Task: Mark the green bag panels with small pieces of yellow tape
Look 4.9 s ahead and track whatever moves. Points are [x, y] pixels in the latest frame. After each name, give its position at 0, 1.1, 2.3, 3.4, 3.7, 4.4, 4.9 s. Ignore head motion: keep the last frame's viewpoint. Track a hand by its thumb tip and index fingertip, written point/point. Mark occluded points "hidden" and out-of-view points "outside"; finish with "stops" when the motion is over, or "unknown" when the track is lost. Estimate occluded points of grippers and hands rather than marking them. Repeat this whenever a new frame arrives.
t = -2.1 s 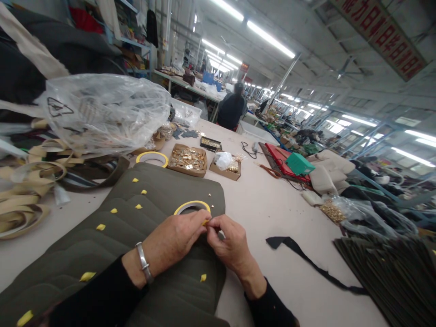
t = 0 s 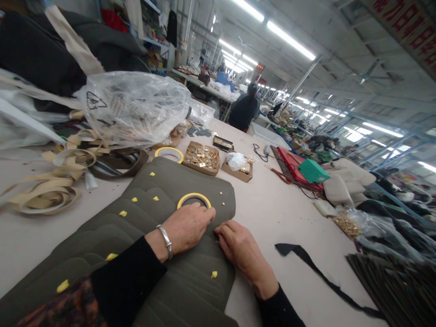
yellow tape roll: [194, 204] [203, 211] [194, 204] [194, 205] [193, 204] [192, 204] [200, 209]
left hand: [207, 220]/[209, 224] [212, 224]/[223, 209] [207, 220]/[208, 223] [206, 220]/[207, 224] [206, 219]/[207, 223] [208, 218]/[208, 223] [213, 221]/[225, 205]
right hand: [223, 236]/[215, 237] [223, 226]/[216, 225] [225, 216]/[224, 218] [224, 216]/[221, 218] [230, 212]/[231, 211] [225, 220]/[221, 225] [226, 221]/[220, 216]

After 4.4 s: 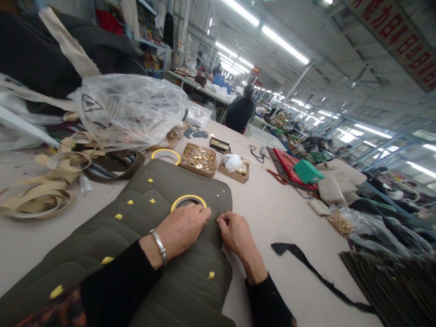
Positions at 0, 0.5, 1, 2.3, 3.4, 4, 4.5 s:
yellow tape roll: [189, 206] [197, 210] [197, 210] [191, 203] [190, 202] [199, 209] [201, 209]
left hand: [205, 220]/[204, 224] [209, 223]/[221, 206] [206, 220]/[211, 226] [201, 220]/[203, 222] [201, 219]/[204, 221] [211, 221]/[220, 204] [210, 223]/[217, 213]
right hand: [221, 221]/[218, 226] [222, 222]/[216, 217] [220, 226]/[213, 225] [216, 229]/[213, 233] [214, 226]/[213, 231] [220, 223]/[215, 218] [220, 223]/[215, 225]

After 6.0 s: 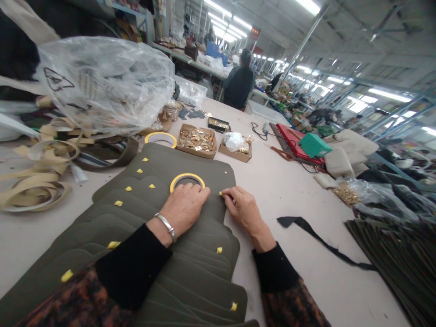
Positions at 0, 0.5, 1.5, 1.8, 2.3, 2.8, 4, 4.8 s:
yellow tape roll: [187, 184] [189, 182] [199, 187] [200, 184] [193, 184] [193, 182] [202, 188] [201, 185]
left hand: [205, 198]/[203, 200] [208, 195]/[208, 197] [211, 198]/[214, 198] [213, 196]/[213, 202] [206, 199]/[206, 202] [208, 197]/[208, 198] [214, 199]/[220, 183] [217, 197]/[215, 199]
right hand: [226, 195]/[222, 196] [221, 204]/[219, 210] [221, 199]/[215, 201] [225, 193]/[223, 195] [228, 196]/[225, 199] [234, 194]/[230, 192] [223, 200]/[217, 195] [234, 185]/[232, 188]

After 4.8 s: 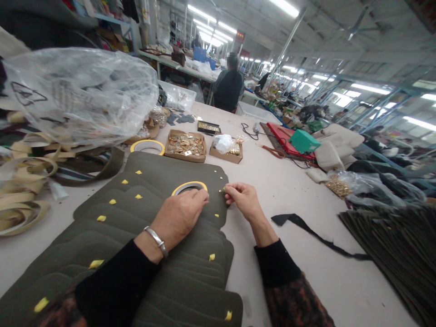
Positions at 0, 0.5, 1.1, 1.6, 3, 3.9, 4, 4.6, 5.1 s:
left hand: [206, 203]/[205, 204] [204, 204]/[203, 207] [206, 199]/[205, 202] [207, 203]/[215, 192] [210, 199]/[208, 203] [205, 209]/[203, 211] [205, 208]/[203, 211] unknown
right hand: [225, 188]/[223, 191] [221, 191]/[219, 193] [220, 191]/[217, 191] [221, 197]/[213, 194] [218, 195]/[216, 196] [225, 203]/[222, 205] [224, 203]/[223, 198] [222, 203]/[221, 208] [219, 207]/[218, 208]

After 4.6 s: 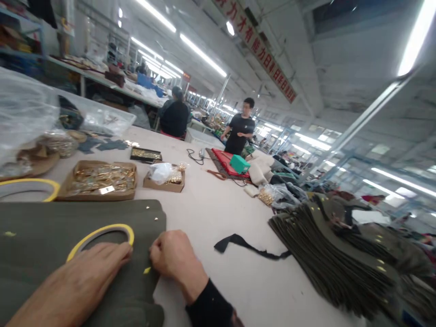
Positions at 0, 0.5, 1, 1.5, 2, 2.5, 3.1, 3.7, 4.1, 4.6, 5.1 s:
yellow tape roll: [103, 246] [103, 242] [122, 235] [118, 238] [122, 237] [114, 237] [112, 239] [116, 233] [115, 239] [115, 240] [106, 239]
right hand: [158, 248]/[156, 255] [152, 255]/[152, 257] [155, 241]/[147, 237] [148, 246]/[142, 249] [155, 236]/[154, 240] [161, 234]/[158, 239] [164, 232]/[161, 233] [158, 252]/[156, 261] [145, 243]/[137, 239] [146, 243]/[139, 248] [157, 229]/[157, 233]

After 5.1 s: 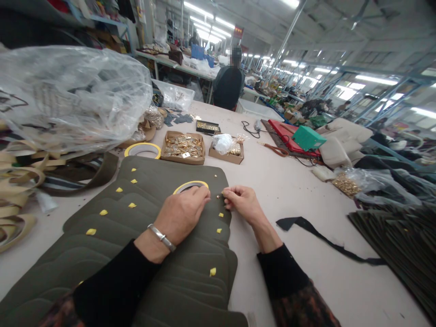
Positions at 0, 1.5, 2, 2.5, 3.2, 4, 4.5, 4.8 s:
left hand: [208, 199]/[207, 202] [203, 193]/[203, 196] [207, 200]/[215, 185] [206, 201]/[212, 195] [205, 203]/[205, 206] [204, 203]/[203, 205] [203, 197]/[204, 200] [206, 200]/[215, 185]
right hand: [224, 192]/[223, 195] [219, 197]/[217, 198] [220, 197]/[214, 194] [218, 201]/[212, 203] [223, 190]/[222, 194] [221, 193]/[218, 194] [223, 209]/[223, 215] [219, 197]/[213, 194]

